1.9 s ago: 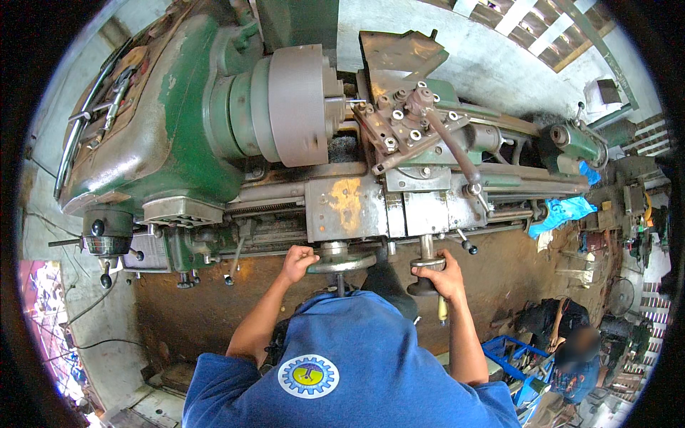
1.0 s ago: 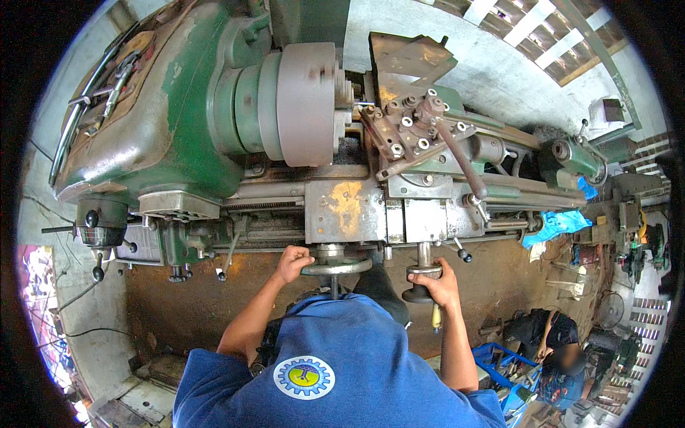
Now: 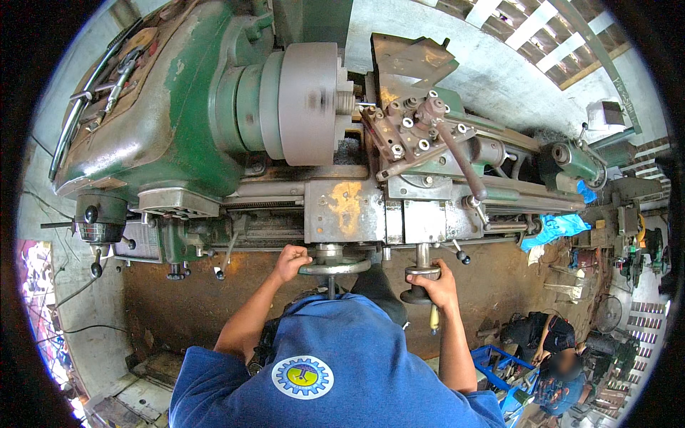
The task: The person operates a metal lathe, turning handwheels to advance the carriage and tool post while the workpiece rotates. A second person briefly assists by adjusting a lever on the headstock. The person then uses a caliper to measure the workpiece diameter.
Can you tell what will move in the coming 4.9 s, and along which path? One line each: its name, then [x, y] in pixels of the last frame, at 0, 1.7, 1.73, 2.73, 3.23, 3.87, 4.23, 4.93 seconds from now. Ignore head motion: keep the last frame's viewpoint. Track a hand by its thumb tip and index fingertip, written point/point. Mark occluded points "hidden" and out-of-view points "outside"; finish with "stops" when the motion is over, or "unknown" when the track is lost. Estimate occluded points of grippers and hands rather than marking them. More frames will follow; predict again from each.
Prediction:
right hand: [411, 279]/[429, 268] [410, 281]/[427, 270] [410, 282]/[427, 271] outside/[599, 427] unknown

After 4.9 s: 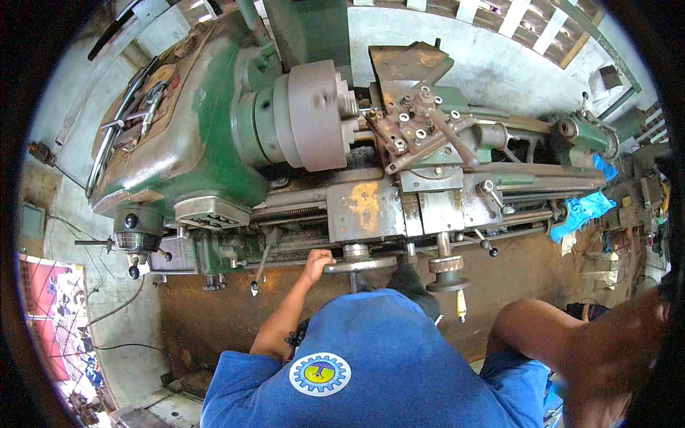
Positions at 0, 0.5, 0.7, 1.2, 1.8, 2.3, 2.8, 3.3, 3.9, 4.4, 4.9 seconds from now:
left hand: [333, 260]/[328, 264] [335, 262]/[330, 265] [337, 260]/[332, 265] [353, 261]/[336, 271] [350, 262]/[332, 272] stops
right hand: outside [452, 264]/[473, 244] [433, 286]/[466, 255] [430, 273]/[461, 255] [429, 274]/[457, 259] stops

